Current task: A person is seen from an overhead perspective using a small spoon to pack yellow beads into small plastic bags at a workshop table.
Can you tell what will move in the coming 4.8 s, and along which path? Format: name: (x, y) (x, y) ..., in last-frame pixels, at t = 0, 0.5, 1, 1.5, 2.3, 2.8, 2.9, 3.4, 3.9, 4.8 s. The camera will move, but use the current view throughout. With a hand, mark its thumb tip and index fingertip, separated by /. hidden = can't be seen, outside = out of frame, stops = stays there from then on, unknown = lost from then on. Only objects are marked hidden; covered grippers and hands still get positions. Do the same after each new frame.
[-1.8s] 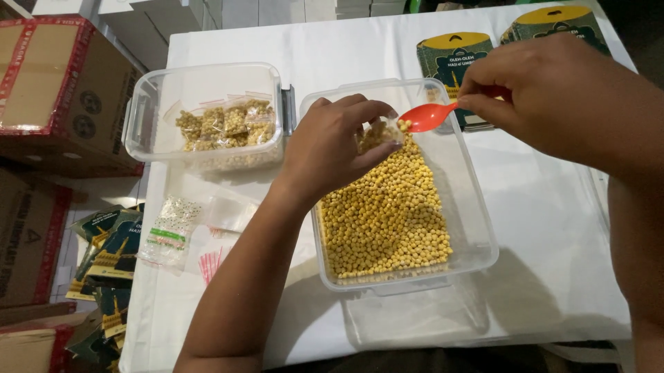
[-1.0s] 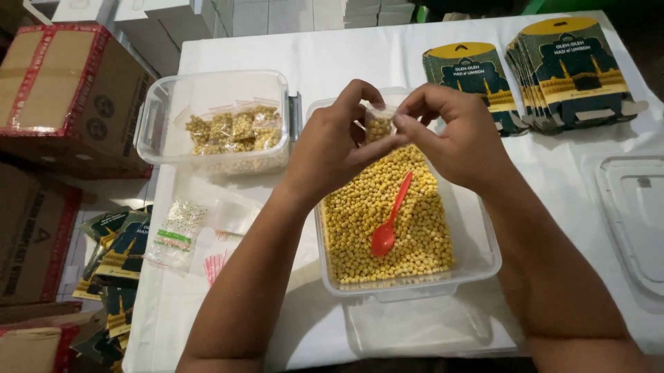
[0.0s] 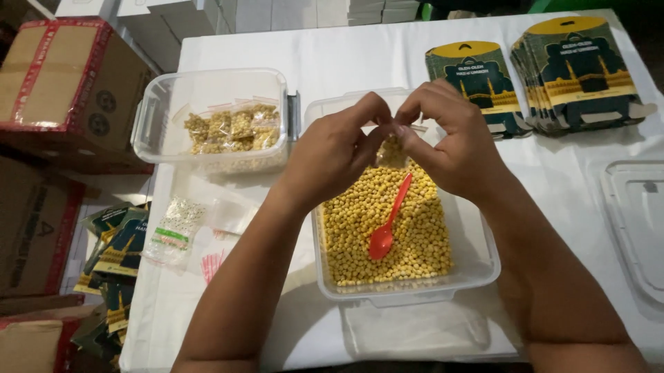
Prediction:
small clear zip bag: (390, 147) (387, 129) (181, 108) (197, 136) hidden hidden hidden hidden hidden hidden
small clear zip bag: hidden hidden hidden hidden hidden (190, 250) (198, 210) (373, 134) (382, 124) (391, 125)
left hand: (383, 133)/(385, 126) (398, 140)/(379, 119) (169, 97)/(175, 63) (209, 136)/(181, 164) (234, 283)/(237, 280) (194, 233)/(204, 228) (205, 202)/(217, 191) (381, 140)/(376, 57) (391, 133)/(387, 78) (389, 118)/(367, 109)
right hand: (398, 125)/(399, 128) (410, 111)/(414, 116) (383, 135)/(379, 123) (382, 146)/(378, 136) (375, 160)/(378, 148) (373, 166)/(375, 158) (374, 166)/(375, 158) (383, 143)/(391, 141) (382, 133)/(391, 116) (389, 132)/(400, 136)

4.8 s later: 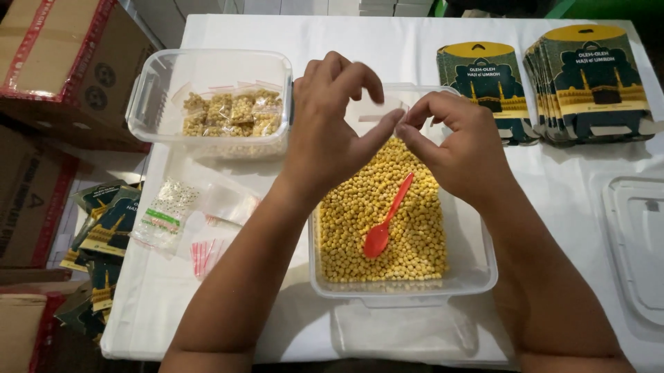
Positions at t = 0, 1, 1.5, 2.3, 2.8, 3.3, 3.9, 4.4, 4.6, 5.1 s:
red plastic spoon: (387, 220) (387, 220) (387, 220) (387, 220) (387, 220) (387, 220) (386, 222) (371, 208) (363, 213) (394, 199)
small clear zip bag: (398, 120) (400, 124) (402, 130) (400, 126) (400, 134) (384, 126) (378, 106) (375, 115) (376, 113) (376, 125)
left hand: (398, 113)/(376, 101) (393, 122)/(400, 128) (402, 133)/(393, 134) (410, 142)/(416, 97) (407, 150)/(415, 118) (400, 143)/(410, 110) (391, 122)/(388, 83) (392, 126)/(388, 97) (388, 124)/(389, 95) (389, 136)/(392, 103)
right hand: (396, 128)/(407, 133) (399, 129)/(400, 136) (404, 128)/(414, 139) (406, 123)/(404, 123) (396, 126)/(413, 133) (403, 126)/(402, 118) (404, 178)/(400, 178) (384, 210)/(385, 206) (374, 208)/(373, 216) (413, 189)/(403, 201)

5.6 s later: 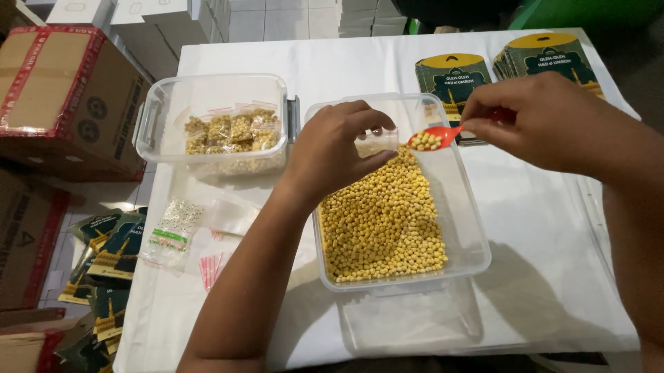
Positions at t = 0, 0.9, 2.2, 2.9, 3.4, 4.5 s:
red plastic spoon: (446, 135) (437, 132) (452, 144) (438, 126) (367, 244) (435, 122)
small clear zip bag: (378, 143) (382, 149) (380, 135) (372, 127) (371, 113) (384, 140)
left hand: (396, 154)/(391, 131) (405, 166)/(396, 132) (402, 146)/(389, 121) (392, 129)/(381, 110) (390, 121)/(373, 99) (405, 158)/(392, 123)
right hand: (471, 130)/(470, 130) (455, 121)/(486, 134) (474, 143)/(471, 138) (467, 112)/(492, 127) (381, 234)/(385, 245) (464, 111)/(476, 116)

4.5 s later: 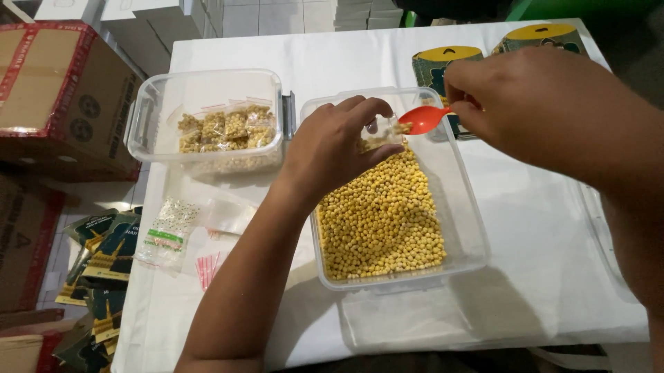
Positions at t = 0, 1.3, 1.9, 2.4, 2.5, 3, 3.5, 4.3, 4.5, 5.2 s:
red plastic spoon: (432, 117) (444, 135) (441, 113) (443, 121) (439, 121) (448, 94) (373, 230) (459, 112) (436, 106) (367, 196)
small clear zip bag: (380, 136) (377, 129) (380, 135) (380, 141) (380, 141) (377, 127) (373, 113) (379, 129) (378, 129) (370, 122)
left hand: (401, 154)/(388, 118) (401, 142)/(385, 112) (406, 150)/(387, 115) (405, 157)/(393, 122) (406, 155)/(393, 121) (398, 137)/(390, 113) (383, 117)/(375, 90) (402, 143)/(387, 112) (401, 141)/(387, 110) (399, 147)/(376, 98)
right hand: (461, 104)/(473, 110) (472, 135)/(465, 128) (468, 107)/(468, 111) (469, 110)/(469, 117) (466, 109)/(470, 118) (490, 80)/(489, 92) (387, 225)/(389, 228) (491, 105)/(489, 102) (465, 89)/(497, 102) (405, 142)/(398, 146)

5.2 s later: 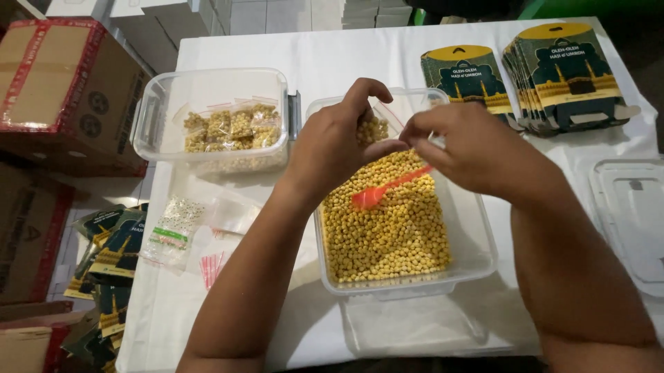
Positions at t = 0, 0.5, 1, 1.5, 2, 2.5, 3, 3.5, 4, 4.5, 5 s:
small clear zip bag: (377, 124) (379, 120) (390, 128) (383, 129) (284, 64) (252, 132) hidden hidden hidden hidden hidden
small clear zip bag: hidden hidden hidden hidden hidden hidden hidden hidden (228, 271) (250, 171) (387, 126)
left hand: (407, 150)/(383, 100) (389, 115)/(382, 95) (382, 111)/(385, 111) (373, 111)/(373, 115) (291, 67)/(260, 29) (248, 121)/(241, 157) (252, 290)/(259, 257) (232, 280)/(226, 287) (231, 287)/(222, 289) (257, 171)/(257, 178) (389, 122)/(385, 58)
right hand: (412, 144)/(405, 148) (398, 108)/(400, 111) (406, 105)/(400, 108) (404, 109)/(407, 112) (392, 109)/(391, 106) (386, 115)/(386, 118) (380, 129)/(382, 131) (374, 147)/(375, 145) (373, 156)/(377, 158) (379, 138)/(383, 137) (396, 139)/(398, 141)

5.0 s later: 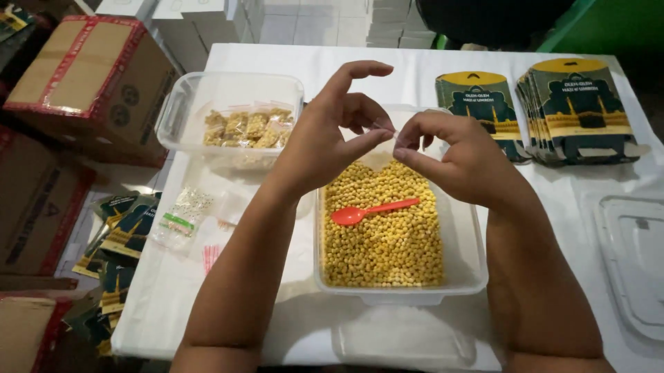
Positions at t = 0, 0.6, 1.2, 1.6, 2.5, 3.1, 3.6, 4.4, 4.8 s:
red plastic spoon: (372, 210) (372, 210) (372, 210) (372, 210) (372, 210) (372, 210) (372, 210) (375, 171) (376, 185)
small clear zip bag: (388, 139) (396, 136) (392, 139) (399, 139) (404, 137) (405, 146) (393, 138) (376, 125) (377, 128)
left hand: (390, 135)/(390, 76) (392, 120)/(370, 91) (390, 127)/(394, 136) (395, 145)/(391, 147) (409, 155)/(412, 119) (411, 152)/(415, 127) (408, 157)/(403, 126) (398, 137)/(383, 107) (399, 139)/(381, 108)
right hand: (397, 153)/(399, 154) (398, 139)/(404, 144) (395, 134)/(396, 139) (400, 134)/(407, 143) (400, 134)/(415, 145) (403, 133)/(424, 149) (422, 135)/(427, 130) (396, 211)/(396, 209) (394, 205)/(389, 204)

